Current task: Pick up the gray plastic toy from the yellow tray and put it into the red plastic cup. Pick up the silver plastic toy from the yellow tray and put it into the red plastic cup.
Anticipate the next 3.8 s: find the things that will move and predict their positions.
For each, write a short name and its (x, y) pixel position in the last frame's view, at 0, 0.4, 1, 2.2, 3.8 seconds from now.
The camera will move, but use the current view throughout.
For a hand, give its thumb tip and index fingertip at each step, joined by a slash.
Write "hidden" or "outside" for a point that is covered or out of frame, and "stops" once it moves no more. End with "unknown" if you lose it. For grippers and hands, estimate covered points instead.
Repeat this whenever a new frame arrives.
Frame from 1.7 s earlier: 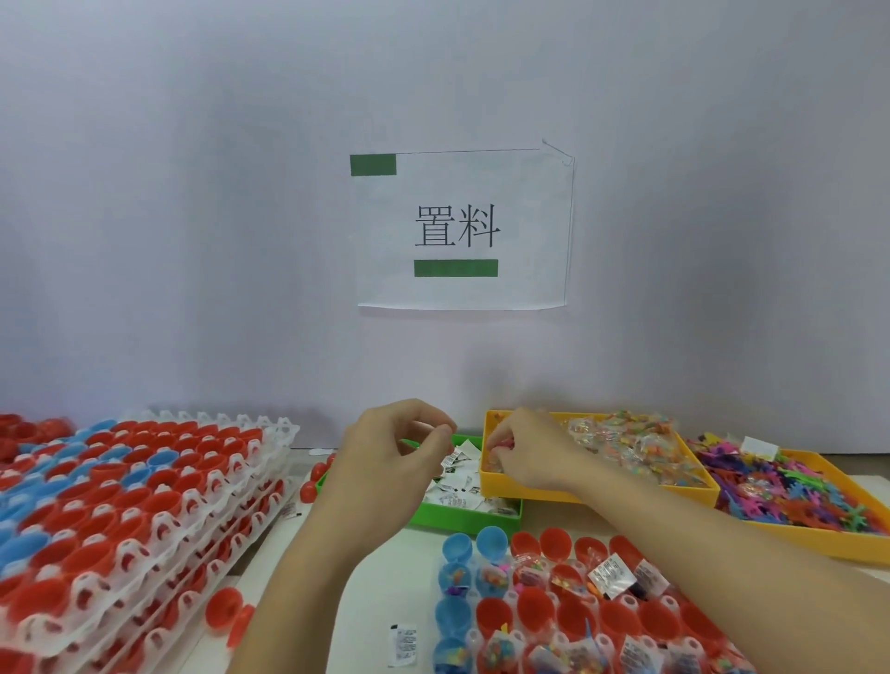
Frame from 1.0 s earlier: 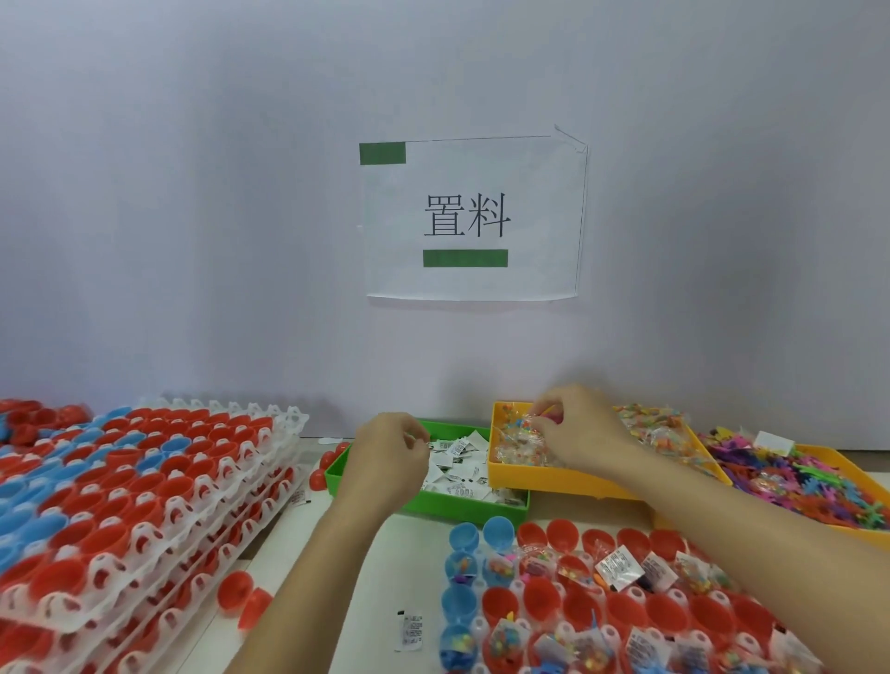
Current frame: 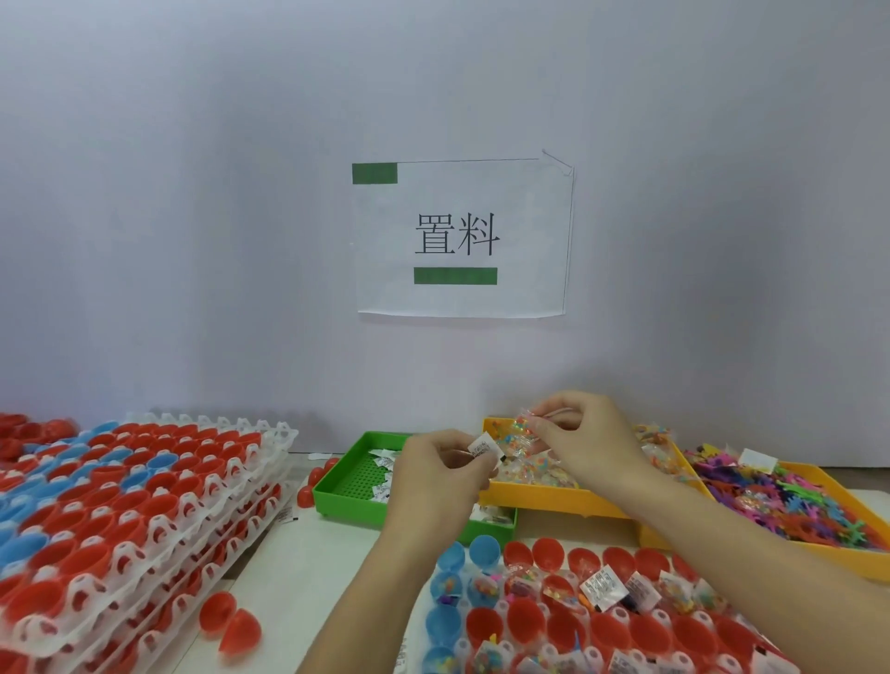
small pink plastic toy: (527, 416) (511, 429) (532, 435) (548, 446) outside
clear packet of colorful beads: (519, 435) (514, 447) (522, 451) (541, 473) outside
white printed paper label: (485, 447) (492, 437) (503, 434) (543, 461) outside
left hand: (491, 452)/(498, 457) (502, 435)/(506, 439) (521, 435)/(510, 432) (534, 441)/(518, 426) outside
right hand: (527, 416)/(528, 420) (505, 426)/(499, 428) (531, 436)/(512, 423) (547, 433)/(527, 431) outside

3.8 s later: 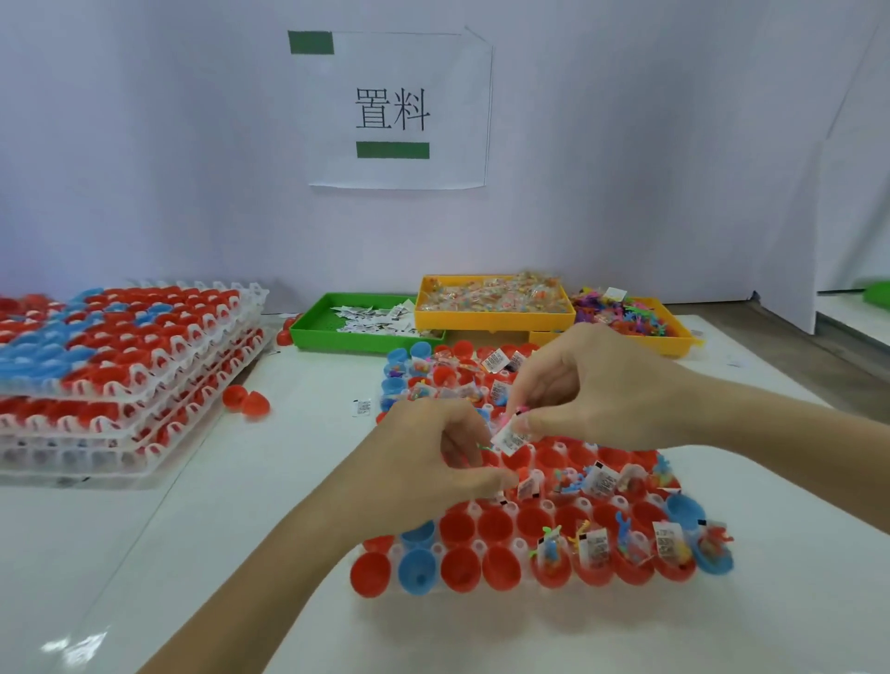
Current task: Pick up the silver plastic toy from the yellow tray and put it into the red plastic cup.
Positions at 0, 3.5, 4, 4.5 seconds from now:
small pink plastic toy: (516, 416) hidden (507, 540) (508, 540)
white printed paper label: (510, 438) (514, 560) stops
left hand: (519, 473)/(499, 450) (513, 543)/(514, 527) (513, 537)/(517, 531) (518, 543)/(526, 529)

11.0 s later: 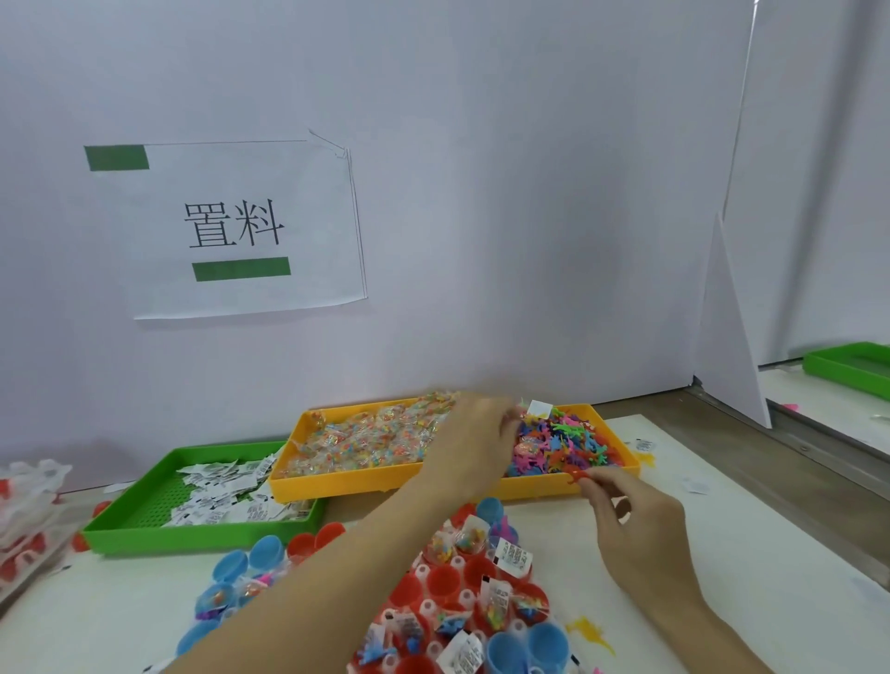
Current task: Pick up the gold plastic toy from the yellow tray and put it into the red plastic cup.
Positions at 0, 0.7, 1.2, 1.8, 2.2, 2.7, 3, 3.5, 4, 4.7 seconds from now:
small red-orange plastic toy: (576, 475) (579, 474) (583, 472) (448, 383) (388, 395) (337, 409) (330, 422) (391, 440) (455, 409) (447, 418)
clear packet of colorful beads: hidden (457, 404) (452, 413) (322, 438) (337, 458) (326, 437) (327, 447) (369, 457) (450, 417) (441, 423)
left hand: (515, 413)/(517, 419) (452, 395)/(453, 395) (443, 416)/(447, 410) (336, 444)/(339, 439) (336, 457)/(338, 438) (310, 438)/(318, 425) (322, 442)/(324, 435) (338, 441)/(349, 444) (266, 515)/(262, 500) (276, 512)/(267, 501)
right hand: (581, 485)/(578, 472) (583, 481)/(581, 469) (586, 483)/(586, 468) (455, 383)/(442, 388) (388, 395)/(389, 398) (336, 422)/(331, 417) (334, 434)/(326, 432) (383, 446)/(387, 438) (451, 408)/(453, 404) (445, 416)/(447, 410)

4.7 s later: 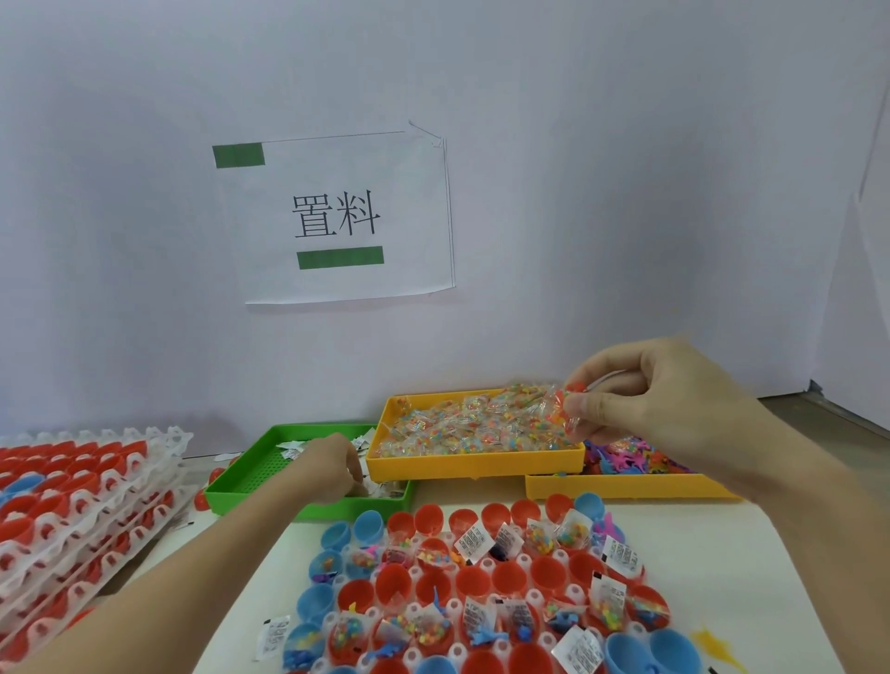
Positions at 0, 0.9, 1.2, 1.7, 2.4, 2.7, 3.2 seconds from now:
small red-orange plastic toy: (563, 403) (557, 389) (501, 388) (482, 392) (479, 392) (475, 388) (479, 384)
clear packet of colorful beads: (556, 409) (545, 398) (533, 402) (511, 410) (474, 422) (469, 418) (475, 415)
white printed paper label: hidden (397, 405) (449, 405) (459, 393) (472, 411) (471, 406) (472, 400)
left hand: (369, 491)/(359, 479) (404, 387)/(398, 396) (471, 395)/(469, 405) (471, 388)/(476, 380) (486, 410)/(470, 401) (479, 408)/(467, 406) (485, 413)/(472, 387)
right hand: (561, 401)/(562, 395) (543, 392)/(550, 392) (473, 394)/(485, 402) (469, 388)/(481, 399) (475, 400)/(470, 398) (460, 417)/(456, 388) (475, 388)/(472, 383)

